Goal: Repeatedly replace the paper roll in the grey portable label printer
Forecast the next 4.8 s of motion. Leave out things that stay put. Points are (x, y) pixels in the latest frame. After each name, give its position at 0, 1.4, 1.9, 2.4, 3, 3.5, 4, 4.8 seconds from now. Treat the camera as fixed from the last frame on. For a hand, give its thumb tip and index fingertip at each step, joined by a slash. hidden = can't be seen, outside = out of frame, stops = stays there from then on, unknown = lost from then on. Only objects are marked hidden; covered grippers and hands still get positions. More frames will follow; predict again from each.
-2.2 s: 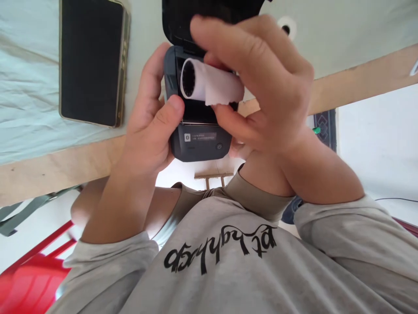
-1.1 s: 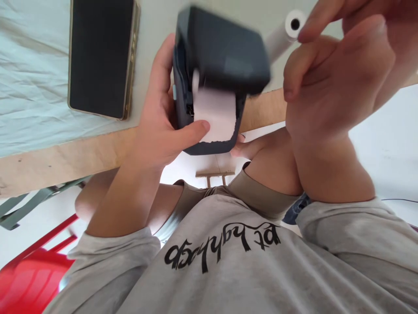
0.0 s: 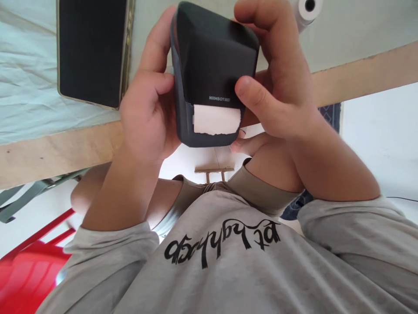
grey portable label printer: (212, 80) (208, 80) (207, 79) (207, 78) (210, 82) (207, 73) (207, 76) (209, 77)
paper roll with wide black core: (216, 118) (207, 80) (299, 46) outside (372, 6) (340, 24) stops
paper roll with narrow core: (306, 12) (306, 12) (306, 12) (306, 12) (306, 12) (306, 12) (306, 12) (284, 27)
left hand: (164, 74)/(193, 26) (150, 10)/outside unknown
right hand: (240, 86)/(228, 18) (229, 61)/(219, 47) unknown

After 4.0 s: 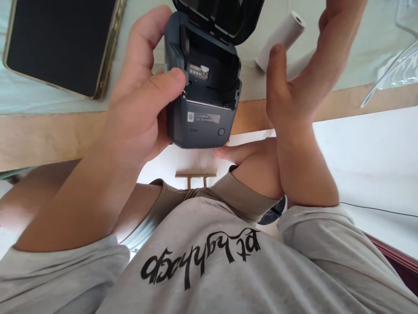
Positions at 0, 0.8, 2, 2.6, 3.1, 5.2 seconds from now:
paper roll with narrow core: (281, 40) (274, 56) (225, 64) (210, 93) (213, 102) (209, 121)
right hand: (277, 52)/outside (266, 69)/(272, 45) (228, 71)/(195, 35) (207, 117)/(212, 119) (284, 52)/outside (234, 108)/(227, 25)

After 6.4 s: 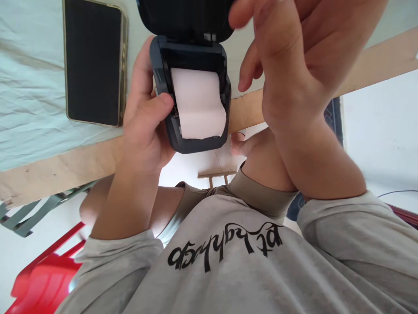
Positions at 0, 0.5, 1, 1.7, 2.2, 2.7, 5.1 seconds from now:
grey portable label printer: (193, 92) (206, 102) (194, 94) (199, 90) (199, 91) (195, 91) (189, 95)
paper roll with wide black core: (311, 38) (311, 38) (311, 38) (311, 38) (320, 27) (215, 74) (202, 131)
paper roll with narrow core: (197, 94) (210, 108) (280, 46) (255, 48) stops
left hand: (128, 49)/(145, 14) (170, 107)/(191, 63) (166, 78)/(159, 40) (162, 87)/(173, 40) (169, 88)/(171, 38) (161, 82)/(168, 42) (192, 113)/(184, 70)

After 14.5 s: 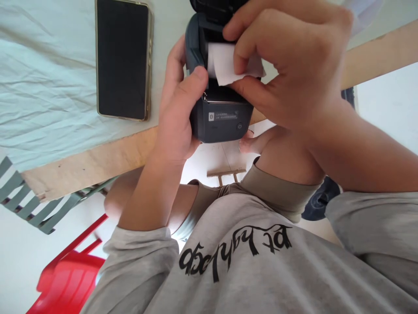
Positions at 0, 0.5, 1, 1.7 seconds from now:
paper roll with narrow core: (232, 61) (227, 86) (232, 114) (229, 113)
left hand: (206, 66)/(220, 48) (219, 119)/(200, 36) (219, 141)/(201, 39) (229, 66)/outside
right hand: (242, 74)/(236, 77) (237, 120)/(237, 108) (333, 12)/(228, 43) (237, 91)/(229, 30)

